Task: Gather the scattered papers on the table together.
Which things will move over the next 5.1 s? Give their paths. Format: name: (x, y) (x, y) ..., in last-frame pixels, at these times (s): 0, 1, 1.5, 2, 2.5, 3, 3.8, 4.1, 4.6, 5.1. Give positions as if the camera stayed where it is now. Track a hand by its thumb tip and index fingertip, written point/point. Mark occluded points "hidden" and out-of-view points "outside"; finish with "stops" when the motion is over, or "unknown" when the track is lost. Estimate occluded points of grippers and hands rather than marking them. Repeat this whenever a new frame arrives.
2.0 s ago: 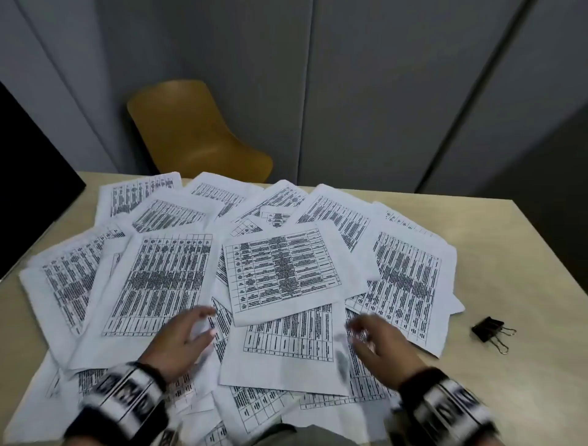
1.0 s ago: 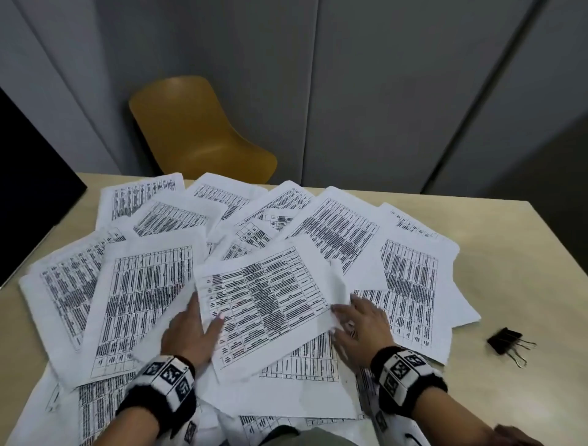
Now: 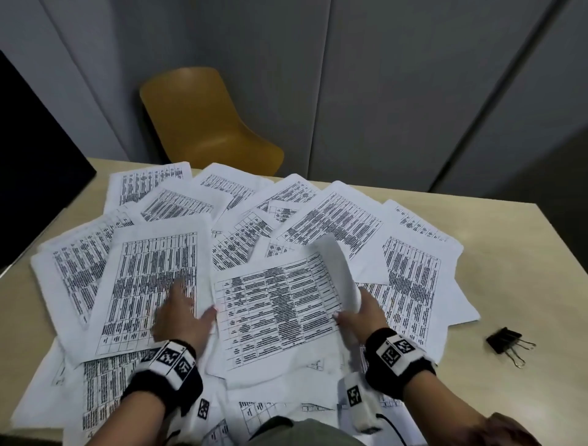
bunch of printed papers: (280, 311) (293, 313) (275, 325) (244, 314) (227, 302) (243, 309) (261, 320) (263, 318) (264, 321) (276, 312)
printed paper sheet: (152, 287) (183, 301) (196, 330) hidden hidden hidden hidden hidden hidden hidden
printed paper sheet: (334, 227) (334, 227) (334, 227) (334, 227) (328, 227) (341, 234) (337, 232) (341, 232) (347, 279) (351, 286)
left hand: (213, 309)/(180, 280) (162, 327)/(136, 296) (200, 332)/(201, 325) (197, 332)/(185, 330) (184, 326)/(174, 331) (198, 330)/(177, 328) (212, 337)/(195, 340) (215, 336)/(201, 344) (231, 328)/(197, 325) (226, 326)/(219, 314)
right hand: (332, 315)/(346, 293) (383, 300)/(371, 287) (350, 314)/(382, 295) (365, 270)/(393, 268) (355, 282)/(357, 281) (344, 343)/(342, 339) (359, 259)/(375, 270) (358, 271)/(362, 271) (380, 326)/(383, 321) (411, 309)/(444, 295)

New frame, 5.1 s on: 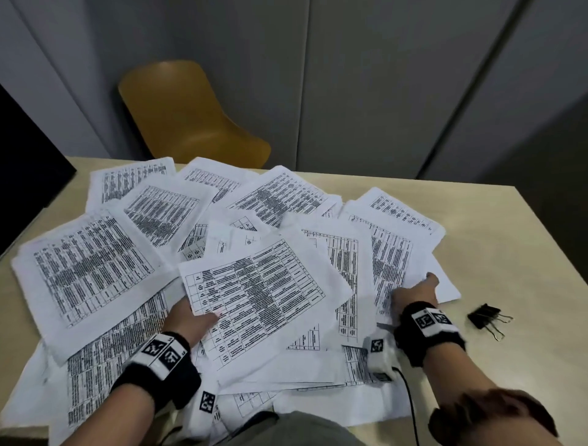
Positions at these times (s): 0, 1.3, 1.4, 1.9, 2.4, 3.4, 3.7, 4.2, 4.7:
bunch of printed papers: (265, 300) (302, 305) (302, 304) (307, 305) (294, 300) (296, 287) (296, 285) (293, 291) (288, 296)
printed paper sheet: (386, 262) (355, 241) (354, 243) (360, 250) (362, 259) (360, 246) (358, 246) (357, 253) hidden
printed paper sheet: (92, 267) (190, 267) (217, 270) (276, 267) (286, 275) (293, 273) (296, 271) (292, 277) (290, 284)
left hand: (215, 316)/(208, 305) (216, 325)/(206, 302) (225, 330)/(227, 310) (245, 315)/(222, 282) (235, 309)/(209, 284) (227, 306)/(222, 292) (236, 304)/(226, 296) (236, 296)/(230, 294) (230, 314)/(221, 302)
right hand: (397, 291)/(427, 276) (360, 308)/(366, 306) (360, 312)/(367, 310) (367, 320)/(372, 314) (349, 309)/(360, 309) (358, 306)/(366, 309) (356, 294)/(368, 309) (347, 310)/(351, 300) (392, 280)/(398, 277)

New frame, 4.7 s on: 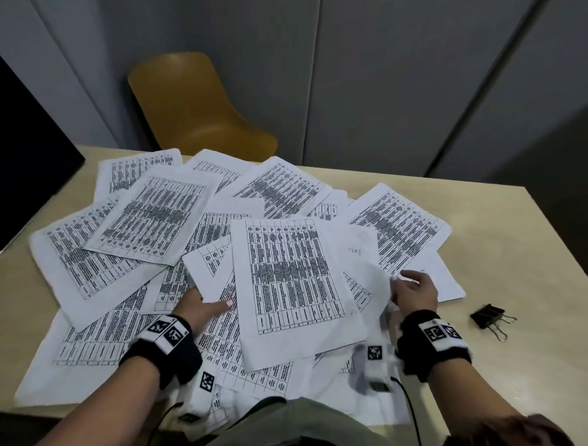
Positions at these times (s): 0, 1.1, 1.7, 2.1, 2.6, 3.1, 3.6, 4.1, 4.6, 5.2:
bunch of printed papers: (289, 290) (288, 288) (297, 289) (313, 279) (314, 267) (323, 254) (308, 269) (306, 271) (299, 271) (295, 272)
printed paper sheet: (292, 278) (289, 276) (297, 278) (318, 265) (319, 251) (330, 236) (313, 256) (310, 259) (309, 258) (304, 259)
printed paper sheet: (153, 216) (153, 216) (153, 216) (153, 216) (153, 216) (191, 225) (207, 241) (204, 242) (200, 239) (192, 248)
printed paper sheet: (86, 259) (86, 259) (86, 259) (86, 259) (86, 259) (127, 257) (150, 251) (152, 238) (177, 294) hidden
left hand: (231, 305)/(223, 293) (230, 308)/(224, 294) (240, 307)/(234, 291) (203, 271)/(196, 264) (218, 292)/(219, 275) (221, 308)/(214, 278) (165, 284)/(118, 274) (173, 271)/(133, 271) (194, 284)/(184, 284) (201, 297)/(193, 295)
right hand: (394, 277)/(400, 274) (364, 283)/(396, 272) (340, 312)/(348, 303) (363, 308)/(367, 304) (354, 295)/(359, 290) (362, 288)/(365, 284) (349, 298)/(359, 297) (348, 300)/(356, 295) (348, 300)/(354, 293) (345, 298)/(350, 294)

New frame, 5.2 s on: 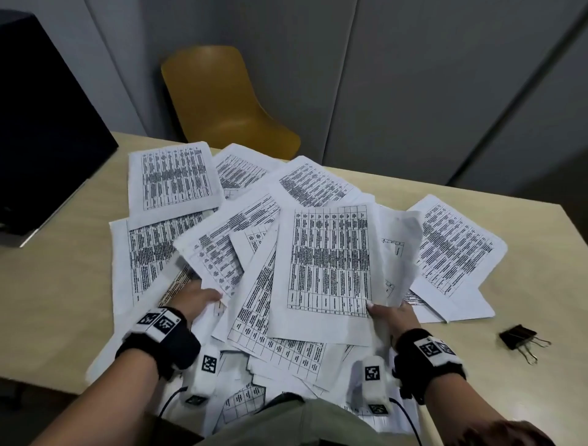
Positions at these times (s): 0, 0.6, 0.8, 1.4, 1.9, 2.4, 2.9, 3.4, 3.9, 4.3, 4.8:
bunch of printed papers: (320, 276) (291, 277) (288, 277) (281, 276) (285, 269) (278, 273) (269, 270) stops
printed paper sheet: (328, 263) (292, 265) (289, 266) (282, 263) (286, 252) (281, 261) (269, 255) stops
printed paper sheet: (452, 246) (452, 246) (452, 246) (452, 246) (452, 246) (452, 246) (409, 246) (374, 261) (360, 262) (365, 260) (369, 257)
printed paper sheet: (458, 303) (458, 303) (458, 303) (458, 303) (458, 303) (458, 303) (458, 303) (438, 270) (409, 266) (414, 262) (405, 270)
left hand: (227, 293)/(218, 291) (238, 299)/(209, 295) (233, 305)/(210, 299) (221, 307)/(208, 307) (229, 304)/(203, 302) (227, 306)/(208, 311) (225, 299)/(201, 308) (224, 302)/(208, 315) (226, 302)/(210, 312) (226, 300)/(209, 311) (228, 303)/(218, 317)
right hand: (368, 306)/(373, 303) (327, 306)/(331, 296) (329, 303)/(336, 290) (348, 300)/(359, 293) (342, 307)/(337, 295) (345, 291)/(352, 281) (353, 314)/(360, 286) (394, 295)/(418, 281) (418, 295)/(456, 291) (408, 294)/(414, 292) (372, 281)/(395, 281)

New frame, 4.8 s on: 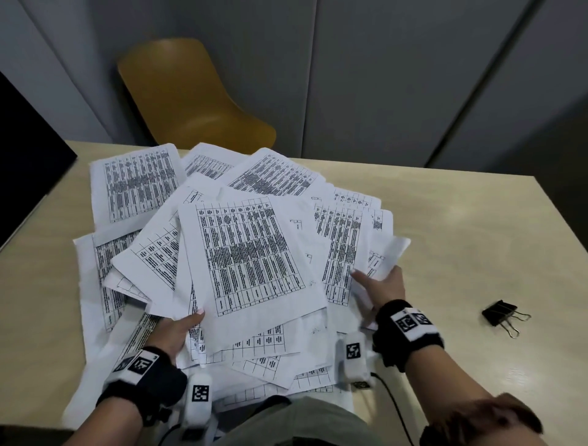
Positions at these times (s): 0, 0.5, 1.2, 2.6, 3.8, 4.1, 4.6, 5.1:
bunch of printed papers: (252, 274) (253, 275) (254, 276) (249, 274) (249, 267) (257, 269) (265, 272) (266, 272)
printed paper sheet: (340, 253) (341, 248) (363, 230) (287, 245) (251, 245) (262, 250) (269, 257) (269, 258)
printed paper sheet: (384, 257) (372, 246) (410, 231) (334, 230) hidden hidden hidden hidden
few printed paper sheets: hidden hidden hidden (364, 241) (347, 231) (351, 235) (367, 237) (396, 197)
left hand: (209, 310)/(201, 324) (206, 309)/(184, 319) (209, 312)/(197, 323) (196, 299)/(200, 302) (205, 309)/(201, 322) (210, 311)/(203, 313) (215, 315)/(208, 314) (215, 315)/(208, 311)
right hand: (354, 271)/(377, 268) (339, 279)/(370, 267) (394, 269)/(395, 258) (324, 271)/(328, 257) (327, 268)/(355, 262) (355, 281)/(364, 277) (381, 278)/(386, 278) (446, 249)/(441, 247)

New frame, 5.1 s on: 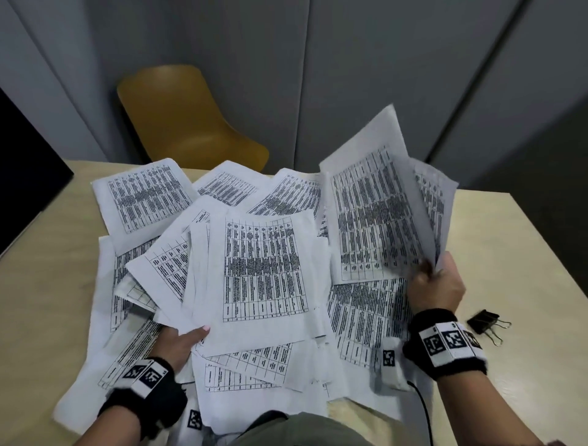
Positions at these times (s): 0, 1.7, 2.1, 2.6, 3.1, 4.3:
bunch of printed papers: (259, 285) (180, 279) (220, 288) (254, 296) (251, 311) (238, 302)
few printed paper sheets: (381, 211) (243, 185) (276, 247) (256, 287) (253, 312) (241, 299)
few printed paper sheets: hidden (349, 234) (349, 234) (349, 234) (349, 234) (326, 235)
left hand: (209, 329)/(202, 325) (190, 320)/(197, 327) (209, 331)/(196, 328) (211, 318)/(203, 331) (210, 324)/(200, 338) (204, 317)/(201, 336)
right hand: (429, 260)/(425, 258) (298, 218)/(297, 220) (329, 271)/(317, 258) (308, 310)/(312, 294) (302, 305)/(302, 287) (341, 259)/(373, 245)

